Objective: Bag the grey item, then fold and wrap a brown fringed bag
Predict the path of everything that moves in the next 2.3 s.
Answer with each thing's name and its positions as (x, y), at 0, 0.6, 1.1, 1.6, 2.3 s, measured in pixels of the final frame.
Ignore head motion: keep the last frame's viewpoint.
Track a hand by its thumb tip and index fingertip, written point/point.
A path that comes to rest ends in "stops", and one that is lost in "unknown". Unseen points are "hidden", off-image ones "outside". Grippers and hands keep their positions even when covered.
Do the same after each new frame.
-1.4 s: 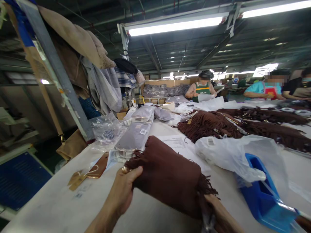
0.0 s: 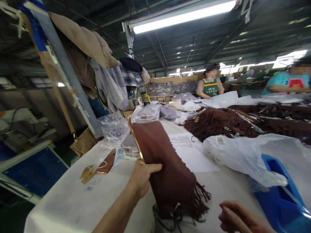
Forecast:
brown fringed bag: (165, 165) (200, 184) (192, 176) (184, 188) (192, 173)
left hand: (164, 167)/(162, 155) (171, 192)/(177, 185) (164, 183)/(167, 178) (158, 185)/(163, 178) (174, 174)/(172, 163)

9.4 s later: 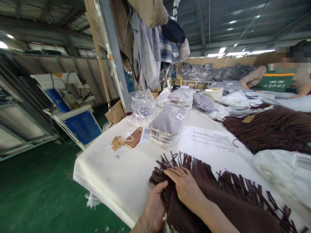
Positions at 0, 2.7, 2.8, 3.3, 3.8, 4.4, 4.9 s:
brown fringed bag: (211, 204) (214, 216) (209, 214) (218, 218) (217, 209) (221, 181) (222, 199)
left hand: (168, 182)/(172, 178) outside outside outside (184, 171)/(179, 176) (205, 168)/(210, 179) (206, 205)/(225, 203)
right hand: (181, 182)/(167, 172) outside/(265, 218) (243, 230)/(252, 211) outside/(227, 204) (272, 208)/(265, 217) (245, 180)/(223, 178) unknown

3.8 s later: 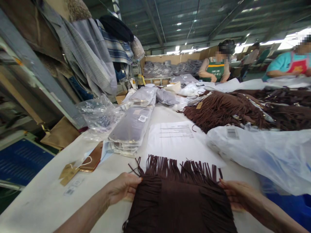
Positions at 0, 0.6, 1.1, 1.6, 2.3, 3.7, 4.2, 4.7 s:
brown fringed bag: (180, 204) (180, 174) (183, 191) (183, 214) (188, 204) (187, 204) (180, 205) (179, 222)
left hand: (146, 180)/(144, 186) (165, 168)/(173, 174) (170, 206)/(184, 195) outside outside (127, 205)/(141, 184) (138, 189)/(143, 180) (149, 204)/(163, 194)
right hand: (217, 180)/(215, 188) (195, 165)/(182, 169) unknown

